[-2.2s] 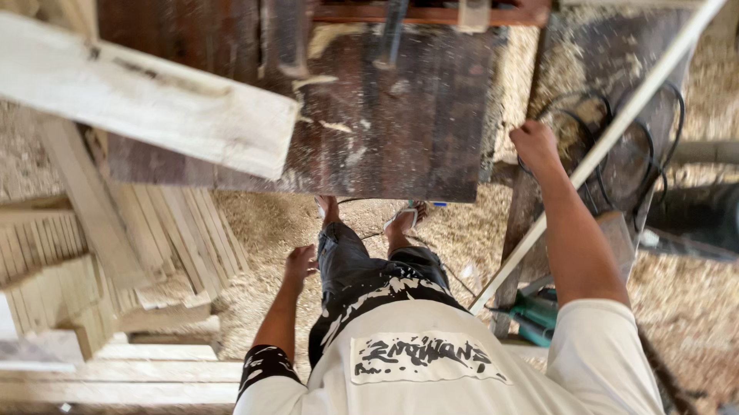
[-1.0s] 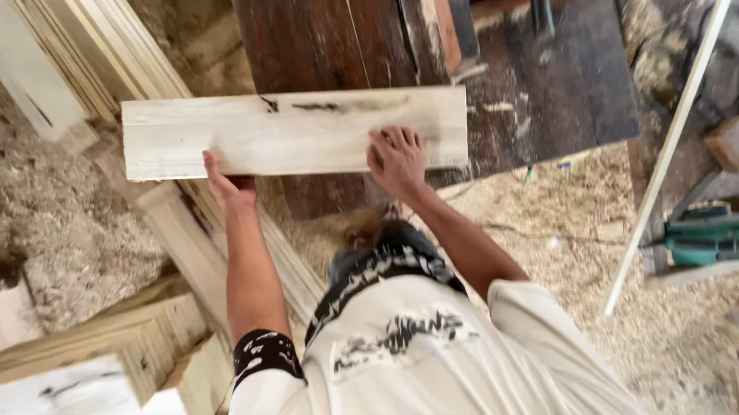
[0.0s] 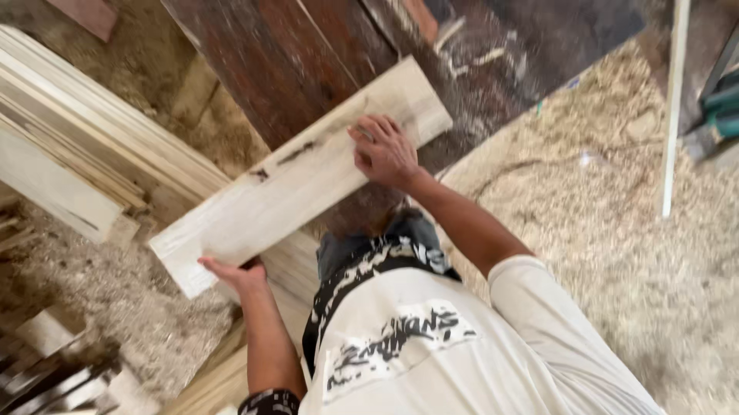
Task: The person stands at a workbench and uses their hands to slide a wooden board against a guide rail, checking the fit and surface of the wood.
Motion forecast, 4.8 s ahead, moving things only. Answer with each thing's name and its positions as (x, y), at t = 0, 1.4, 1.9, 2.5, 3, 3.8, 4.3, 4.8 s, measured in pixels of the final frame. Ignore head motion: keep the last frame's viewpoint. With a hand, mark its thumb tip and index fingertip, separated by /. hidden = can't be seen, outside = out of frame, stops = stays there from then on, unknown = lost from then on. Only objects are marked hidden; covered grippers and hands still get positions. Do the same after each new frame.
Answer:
pale wooden board with dark knot: (303, 179) (279, 124) (272, 105) (270, 98) (266, 98) (278, 117) (259, 81) (229, 65)
left hand: (195, 264)/(211, 243) (187, 187)/(201, 172) (176, 168)/(189, 157) (171, 157)/(185, 146) (162, 144)/(179, 135) (183, 179)/(197, 165) (163, 140)/(176, 134) (147, 131)/(165, 133)
right hand: (356, 150)/(352, 130) (332, 84)/(330, 59) (315, 60)/(318, 32) (311, 52)/(314, 25) (317, 76)/(324, 49) (322, 76)/(326, 52) (298, 35)/(302, 12) (265, 7)/outside

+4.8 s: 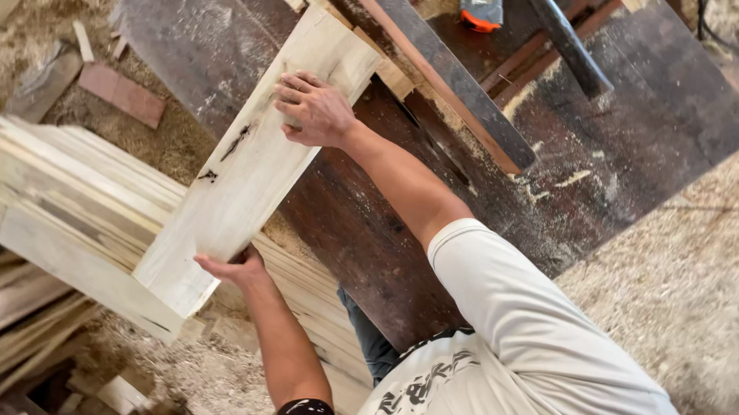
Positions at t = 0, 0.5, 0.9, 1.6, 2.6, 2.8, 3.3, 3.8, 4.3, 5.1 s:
pale wooden board with dark knot: (252, 164) (292, 276) (349, 263) (344, 235) (313, 191) (305, 181) (289, 160) (270, 141) (233, 158) (305, 300)
left hand: (194, 262)/(207, 248) (237, 360)/(239, 329) (274, 334)/(274, 300) (265, 312)/(266, 286) (231, 278)/(237, 256) (222, 269)/(229, 249) (207, 253)/(216, 237) (191, 234)/(201, 224) (171, 255)/(185, 247) (225, 400)/(240, 382)
right hand: (285, 129)/(281, 109) (327, 246)/(319, 224) (406, 234)/(400, 214) (396, 206)/(390, 181) (356, 162)/(350, 137) (348, 151)/(342, 127) (332, 128)/(326, 108) (312, 103)/(306, 82) (259, 129)/(255, 80) (356, 289)/(337, 281)

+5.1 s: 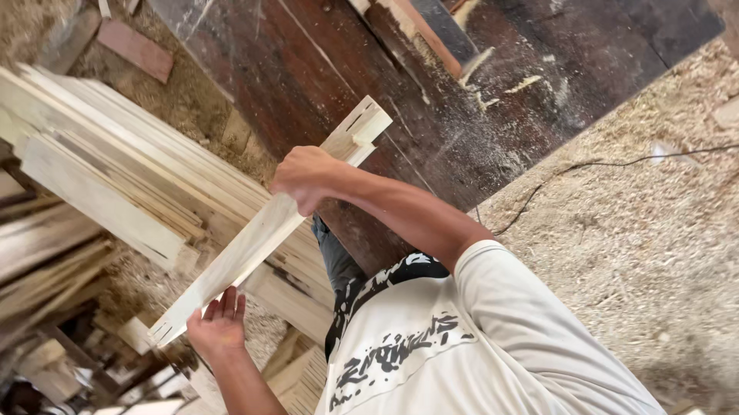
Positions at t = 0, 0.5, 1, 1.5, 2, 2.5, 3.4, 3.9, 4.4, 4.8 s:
pale wooden board with dark knot: (273, 221) (266, 201) (296, 203) (300, 193) (298, 172) (285, 154) (264, 125) (256, 110) (244, 96) (223, 113)
left hand: (196, 309)/(214, 300) (154, 315)/(177, 302) (169, 266)/(190, 287) (179, 273)/(202, 281) (177, 253)/(203, 264) (167, 236)/(193, 247) (145, 210)/(172, 226) (135, 195)/(163, 215) (132, 186)/(158, 206) (135, 225)/(162, 238)
right hand: (312, 202)/(295, 194) (295, 182)/(279, 178) (293, 169)/(298, 159) (336, 171)/(330, 151) (336, 140)/(333, 117) (325, 111)/(321, 95) (297, 79)/(295, 60) (284, 70)/(285, 44) (274, 50)/(273, 29) (243, 64)/(236, 41)

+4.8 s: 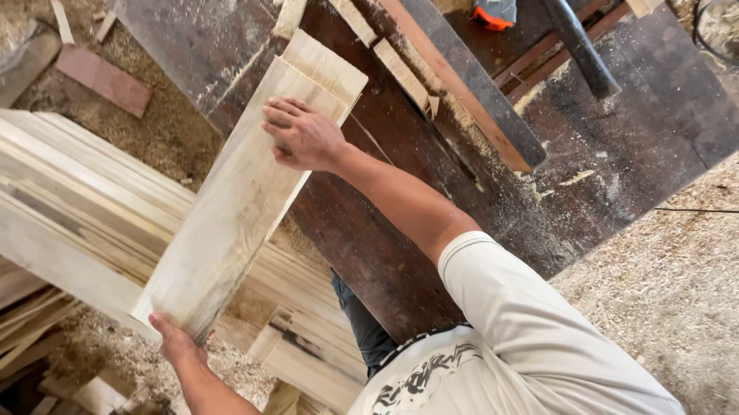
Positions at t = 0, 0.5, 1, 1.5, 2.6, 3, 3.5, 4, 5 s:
pale wooden board with dark knot: (247, 190) (339, 290) (365, 278) (369, 272) (327, 211) (310, 198) (309, 194) (305, 187) (290, 169)
left hand: (151, 318)/(175, 321) (229, 387)/(246, 382) (240, 368)/(266, 369) (242, 365)/(264, 365) (185, 314)/(208, 320) (169, 305)/(189, 313) (168, 300)/(185, 305) (161, 299)/(183, 310) (145, 276)/(165, 291)
right hand: (278, 148)/(268, 124) (391, 268)/(382, 251) (436, 256)/(430, 240) (434, 247)/(429, 231) (380, 176)/(375, 157) (362, 162)/(357, 142) (356, 158)/(354, 135) (348, 155)/(346, 132) (328, 134)/(328, 110)

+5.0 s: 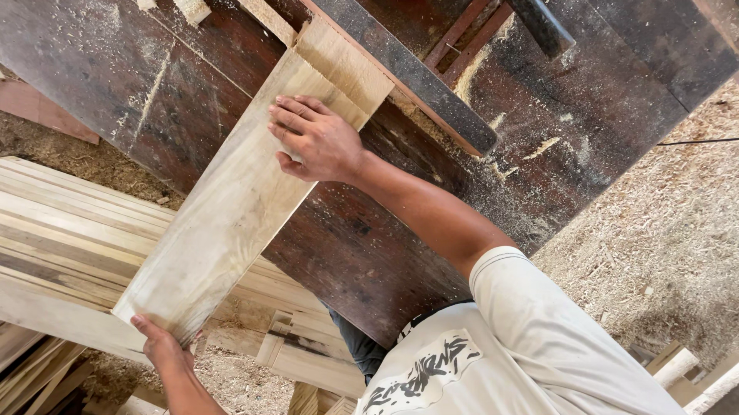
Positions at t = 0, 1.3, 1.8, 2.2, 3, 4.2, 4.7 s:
pale wooden board with dark knot: (252, 184) (256, 257) (344, 338) (350, 340) (361, 351) (370, 336) (364, 325)
left hand: (132, 320)/(159, 323) (225, 381)/(252, 380) outside outside outside (324, 392)/(313, 378) (328, 355)/(314, 348)
right hand: (280, 152)/(275, 123) (296, 279)/(248, 253) (362, 363)/(358, 360) (373, 363)/(366, 358) (382, 384)/(366, 378) (416, 414)/(398, 368) (402, 336)/(397, 330)

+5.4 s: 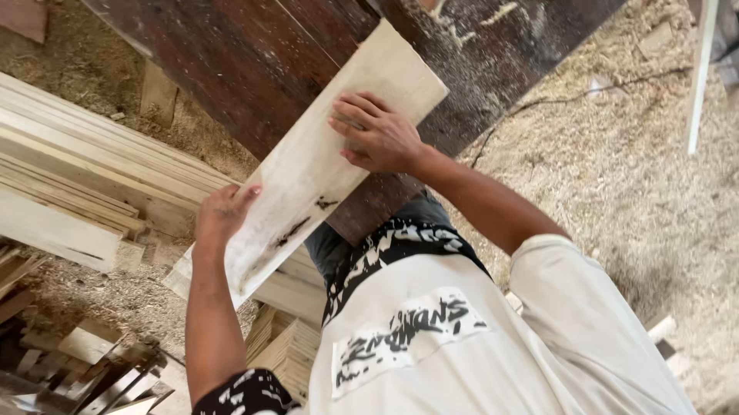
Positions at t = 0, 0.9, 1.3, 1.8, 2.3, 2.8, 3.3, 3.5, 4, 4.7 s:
pale wooden board with dark knot: (309, 168) (292, 151) (277, 125) (248, 110) (221, 87) (198, 67) (190, 81) (219, 138) (305, 169) (310, 150)
left hand: (259, 194)/(244, 207) (188, 286)/(200, 265) (165, 253)/(174, 242) (136, 236)/(148, 233) (117, 228)/(130, 225) (101, 214)/(116, 204) (100, 233)/(114, 225) (132, 278)/(145, 266) (204, 290)/(215, 268) (202, 270)/(208, 251)
right hand: (343, 154)/(333, 126) (326, 113)/(319, 92) (305, 85)/(298, 61) (273, 63)/(269, 39) (242, 34)/(239, 9) (216, 10)/outside (197, 31)/(190, 7) (234, 89)/(226, 68) (345, 125)/(338, 103) (348, 105)/(341, 84)

